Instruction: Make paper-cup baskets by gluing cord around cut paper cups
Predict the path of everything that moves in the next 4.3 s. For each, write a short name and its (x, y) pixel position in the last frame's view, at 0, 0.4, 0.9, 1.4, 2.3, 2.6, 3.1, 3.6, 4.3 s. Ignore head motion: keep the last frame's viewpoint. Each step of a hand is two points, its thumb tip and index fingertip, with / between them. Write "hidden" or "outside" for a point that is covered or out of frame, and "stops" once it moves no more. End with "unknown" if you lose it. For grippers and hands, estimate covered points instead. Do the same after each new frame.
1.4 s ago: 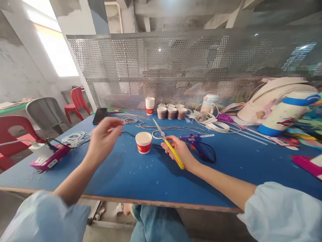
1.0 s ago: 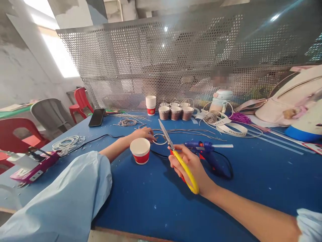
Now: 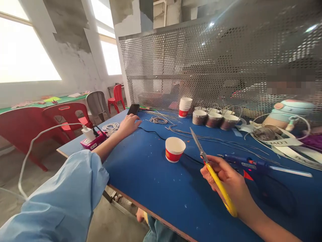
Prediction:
scissors with yellow and red handles: (210, 168) (206, 177) (209, 172) (204, 176) (204, 182) (203, 182) (204, 183) (205, 179) (202, 177)
cut red and white paper cup: (175, 149) (174, 150) (173, 148) (171, 153) (172, 156) (172, 156) (172, 156) (170, 150) (170, 153)
left hand: (141, 121)/(141, 121) (172, 163)/(176, 134) (180, 156)/(179, 140) (179, 161)/(178, 145) (179, 163)/(178, 146) (179, 164)/(178, 146) (179, 164)/(178, 146) (179, 159)/(172, 137) (173, 152)/(172, 137)
right hand: (199, 168)/(201, 161) (195, 176)/(195, 167) (207, 173)/(204, 162) (199, 178)/(197, 168) (195, 186)/(194, 178) (195, 187)/(195, 179) (195, 187)/(195, 181) (195, 180)/(195, 172) (199, 180)/(195, 167)

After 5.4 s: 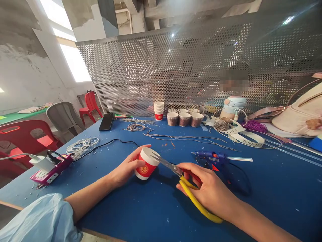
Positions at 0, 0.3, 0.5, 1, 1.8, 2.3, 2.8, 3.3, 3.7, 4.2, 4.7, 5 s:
left hand: (146, 163)/(151, 146) (147, 164)/(151, 148) (146, 165)/(152, 148) (146, 166)/(152, 148) (151, 171)/(149, 151) (149, 165)/(146, 144) (153, 171)/(147, 152) (147, 166)/(150, 148) (153, 172)/(152, 151) (151, 167)/(147, 147) (152, 167)/(148, 145) (148, 168)/(147, 145)
right hand: (178, 183)/(175, 172) (178, 186)/(174, 173) (178, 188)/(174, 175) (175, 192)/(173, 180) (176, 177)/(177, 167) (176, 180)/(176, 168) (177, 177)/(177, 167) (175, 183)/(175, 172) (176, 182)/(174, 172) (175, 184)/(172, 174) (174, 186)/(171, 177) (173, 187)/(172, 178)

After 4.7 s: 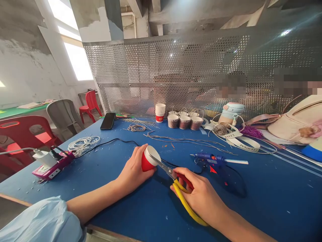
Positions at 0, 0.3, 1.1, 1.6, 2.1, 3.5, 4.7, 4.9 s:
left hand: (152, 167)/(149, 145) (148, 168)/(148, 145) (152, 169)/(152, 149) (151, 168)/(151, 149) (152, 168)/(149, 146) (149, 173)/(151, 149) stops
right hand: (173, 186)/(171, 177) (172, 187)/(171, 178) (173, 185)/(172, 176) (176, 181)/(175, 171) (180, 181)/(175, 171) (178, 183)/(174, 170) (182, 182)/(176, 169) (182, 182)/(176, 171)

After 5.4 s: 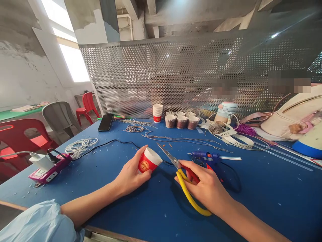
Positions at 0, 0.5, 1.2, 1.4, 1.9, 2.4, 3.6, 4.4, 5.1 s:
scissors with yellow and red handles: (183, 172) (179, 177) (179, 177) (179, 177) (175, 176) (175, 187) (257, 160) (255, 167) (255, 167)
cut red and white paper cup: (149, 161) (148, 160) (148, 160) (149, 160) (136, 146) (130, 144) (129, 145) (132, 148) (168, 154)
left hand: (148, 171)/(147, 147) (148, 169)/(147, 147) (147, 171)/(148, 148) (148, 169)/(148, 147) (140, 151)/(130, 135) (135, 147)/(124, 136) (134, 148)/(123, 136) (137, 152)/(127, 138) (172, 160)/(163, 140)
right hand: (178, 176)/(176, 164) (176, 180)/(173, 169) (178, 180)/(173, 169) (176, 179)/(173, 169) (175, 180)/(172, 166) (175, 183)/(168, 169) (247, 155)/(251, 150) (231, 128)/(233, 123) (230, 146)/(218, 150)

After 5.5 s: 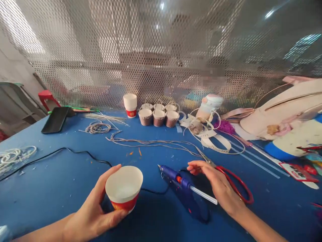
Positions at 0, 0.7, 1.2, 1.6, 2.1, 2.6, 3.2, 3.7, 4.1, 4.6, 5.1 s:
cut red and white paper cup: (124, 190) (124, 178) (127, 182) (138, 204) (125, 174) (127, 167) (137, 164) stops
blue hot glue gun: (180, 183) (179, 184) (187, 170) (206, 174) (189, 178) (188, 177) (189, 172) (187, 175) (188, 177) (195, 170) (206, 175)
long brown cord: (153, 143) (153, 143) (153, 143) (153, 143) (153, 143) (153, 143) (153, 143) (153, 143) (153, 144) (147, 135) (161, 150)
left hand: (119, 213)/(114, 167) (126, 185)/(117, 158) (129, 192)/(122, 160) (133, 219)/(135, 182) (130, 180)/(122, 155) (130, 175)/(126, 152) (139, 174)/(132, 147) (104, 139)/(109, 138) (104, 137)/(106, 138) (140, 105)/(147, 105) (154, 135)/(155, 131)
right hand: (204, 168)/(189, 168) (184, 197)/(181, 172) (184, 181)/(184, 183) (191, 178)/(188, 177) (182, 186)/(182, 182) (179, 182)/(183, 183) (180, 179)/(187, 188) (179, 181)/(186, 189) (181, 184)/(184, 183) (188, 175)/(195, 195) (194, 180)/(200, 200)

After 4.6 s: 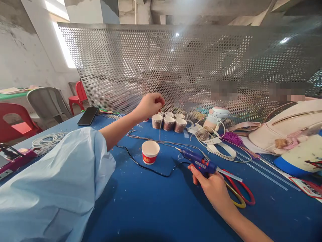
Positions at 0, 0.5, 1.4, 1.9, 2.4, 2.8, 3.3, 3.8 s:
cut red and white paper cup: (150, 152) (150, 152) (151, 157) (154, 158) (158, 165) stops
blue hot glue gun: (199, 162) (207, 165) (197, 178) (184, 191) (189, 192) (188, 193) (189, 194) (187, 196)
long brown cord: (160, 131) (171, 146) stops
left hand: (158, 106)/(163, 107) (166, 131)/(166, 130) (149, 160)/(144, 162) (154, 163)/(153, 167) (159, 168)/(157, 173) stops
right hand: (192, 165)/(198, 184) (197, 167)/(202, 186) (186, 178)/(185, 182) (180, 192)/(183, 197) (183, 192)/(185, 198) (182, 193)/(183, 198) (183, 194)/(184, 199) (183, 197)/(183, 202)

